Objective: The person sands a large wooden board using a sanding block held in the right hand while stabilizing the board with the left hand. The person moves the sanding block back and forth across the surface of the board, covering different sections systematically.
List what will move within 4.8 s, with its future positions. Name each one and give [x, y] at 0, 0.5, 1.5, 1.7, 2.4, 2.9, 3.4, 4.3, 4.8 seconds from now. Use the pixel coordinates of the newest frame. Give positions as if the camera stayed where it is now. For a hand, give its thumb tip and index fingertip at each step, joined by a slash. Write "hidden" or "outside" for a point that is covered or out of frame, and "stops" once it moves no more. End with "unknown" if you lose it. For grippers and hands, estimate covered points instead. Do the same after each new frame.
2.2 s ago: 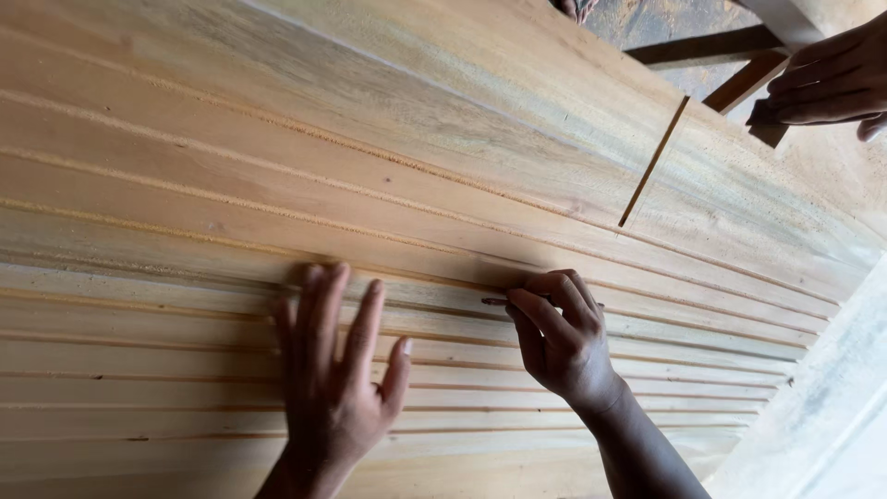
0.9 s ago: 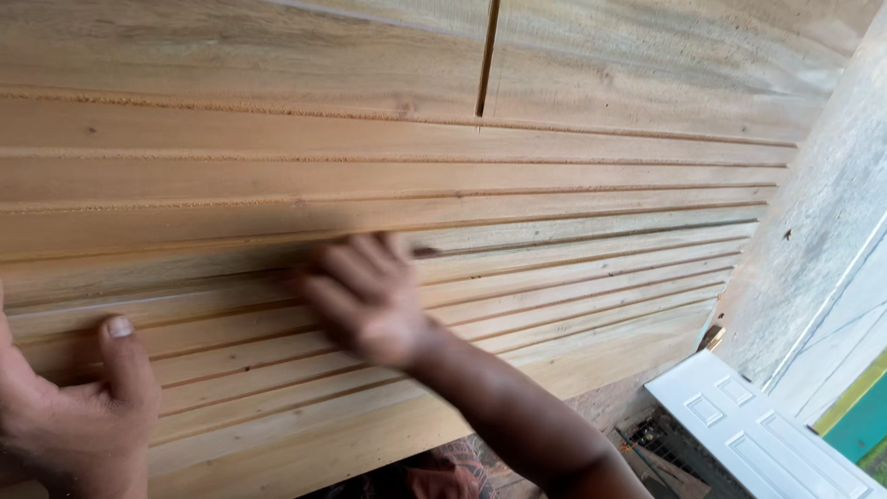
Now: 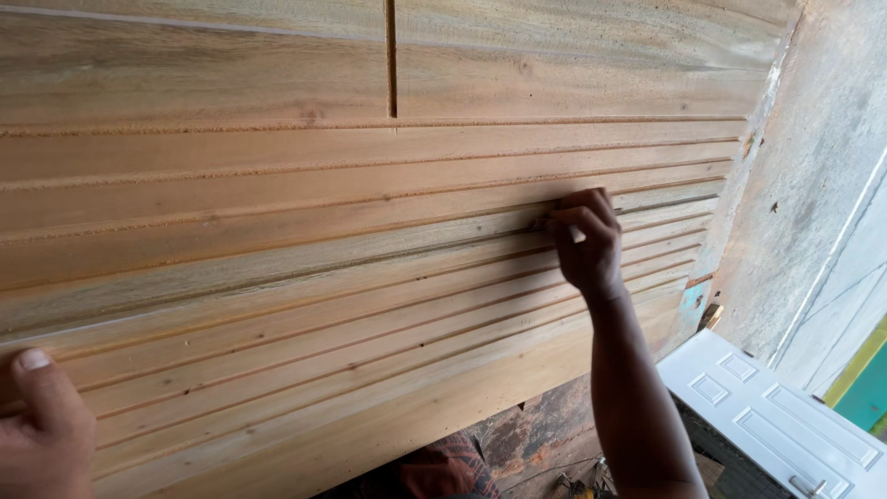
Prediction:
thin reddish-brown sanding block: [579, 216] [566, 211] outside [161, 294] [110, 254] [165, 285] [8, 310] [158, 287] [199, 303]
right hand: [530, 216]/[534, 217] [523, 212]/[530, 212] outside [98, 275]/[85, 284] [72, 255]/[43, 261] [126, 288]/[107, 293] outside [122, 265]/[96, 270] [163, 281]/[140, 280]

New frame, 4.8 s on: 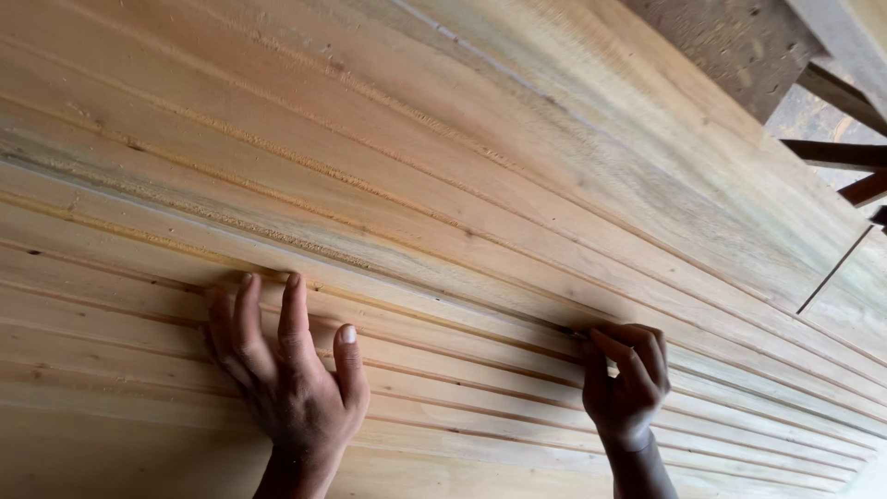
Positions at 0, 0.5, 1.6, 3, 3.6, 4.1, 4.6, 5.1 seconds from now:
thin reddish-brown sanding block: [619, 348] [441, 307] [317, 245] [396, 307] [186, 295] outside [30, 241] [363, 339]
left hand: [347, 324]/[292, 279] [267, 349]/[209, 299] [82, 249]/outside [132, 286]/[7, 238] outside outside outside outside
right hand: [572, 322]/[577, 318] [401, 291]/[397, 280] [299, 265]/[296, 259] [350, 288]/[345, 289] [152, 270]/[132, 255] outside outside [335, 312]/[327, 321]

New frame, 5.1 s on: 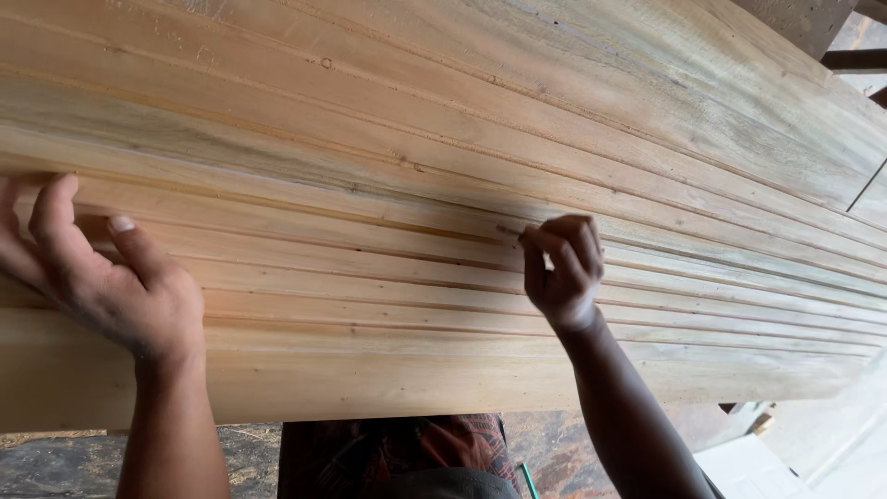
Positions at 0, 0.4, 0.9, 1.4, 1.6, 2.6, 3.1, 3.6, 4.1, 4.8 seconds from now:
thin reddish-brown sanding block: [550, 241] [494, 246] [332, 231] outside outside outside outside outside outside [326, 255]
left hand: [116, 242]/[76, 198] [42, 216]/outside outside outside outside outside outside outside outside outside
right hand: [518, 224]/[521, 229] [456, 234]/[456, 231] [290, 223]/[285, 213] outside outside outside outside outside outside [307, 235]/[298, 240]

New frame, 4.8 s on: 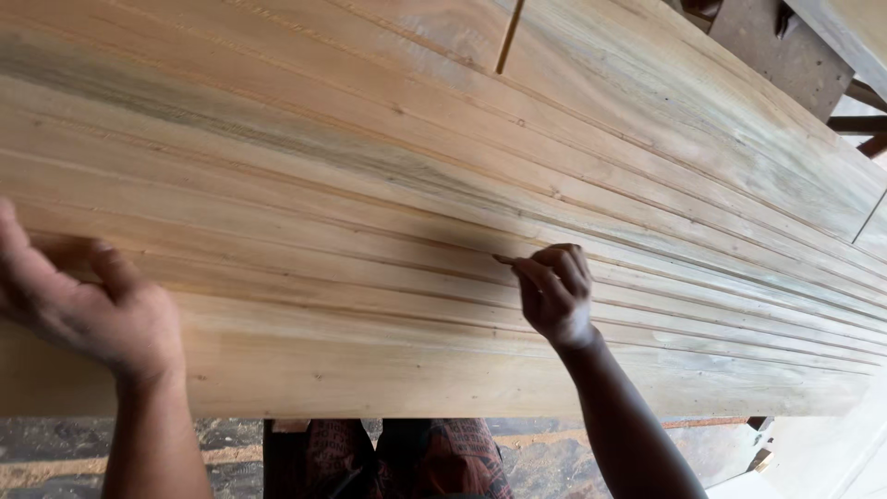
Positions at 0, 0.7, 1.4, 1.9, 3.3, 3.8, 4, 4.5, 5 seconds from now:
thin reddish-brown sanding block: [541, 269] [267, 222] [148, 212] [125, 204] [381, 243] [233, 230] outside [171, 236] [190, 264]
left hand: [106, 250]/[9, 212] [148, 274]/[62, 234] outside outside outside outside outside outside unknown
right hand: [519, 254]/[522, 257] [236, 217]/[223, 207] [134, 213]/[116, 206] [109, 207]/[92, 202] [341, 251]/[329, 235] [195, 220]/[187, 214] outside [116, 239]/[101, 227] [127, 304]/[113, 271]

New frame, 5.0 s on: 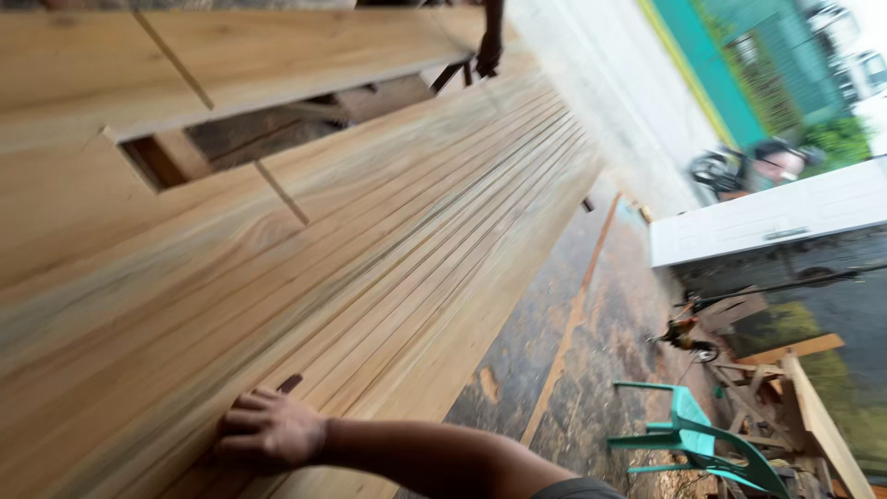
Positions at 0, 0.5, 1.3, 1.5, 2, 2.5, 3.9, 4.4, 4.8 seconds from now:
thin reddish-brown sanding block: [263, 409] [311, 351] [30, 410] outside outside outside [15, 239] outside [3, 277]
right hand: [239, 466]/[216, 448] [285, 382]/[270, 378] outside outside outside outside [1, 260]/outside outside [9, 320]/outside

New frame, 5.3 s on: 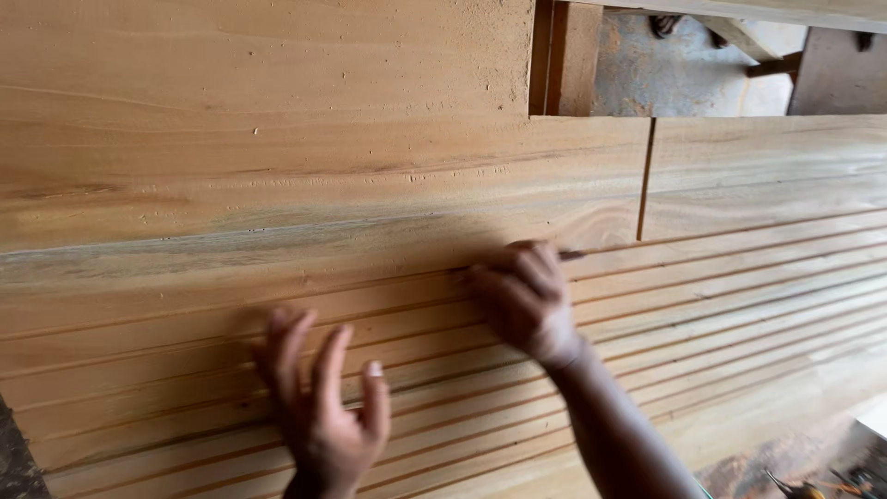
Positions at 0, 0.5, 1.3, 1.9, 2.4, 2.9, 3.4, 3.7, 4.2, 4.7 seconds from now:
thin reddish-brown sanding block: [520, 265] [527, 271] [594, 252] [778, 222] [629, 226] [601, 276] [216, 339] [342, 320] [648, 284] [554, 315]
left hand: [366, 359]/[339, 324] [439, 344]/[412, 310] [462, 332]/[445, 305] [635, 299]/[633, 260] [574, 308]/[559, 270] [261, 398]/[212, 380] [145, 470]/[45, 466] [151, 455]/[65, 448] [187, 434]/[145, 423] [185, 428]/[100, 423]
right hand: [483, 278]/[486, 269] [485, 300]/[479, 278] [563, 277]/[564, 257] [725, 230]/[736, 223] [609, 250]/[608, 223] [564, 278]/[566, 275] [169, 395]/[141, 370] [303, 342]/[285, 321] [625, 286]/[626, 283] [515, 315]/[511, 310]

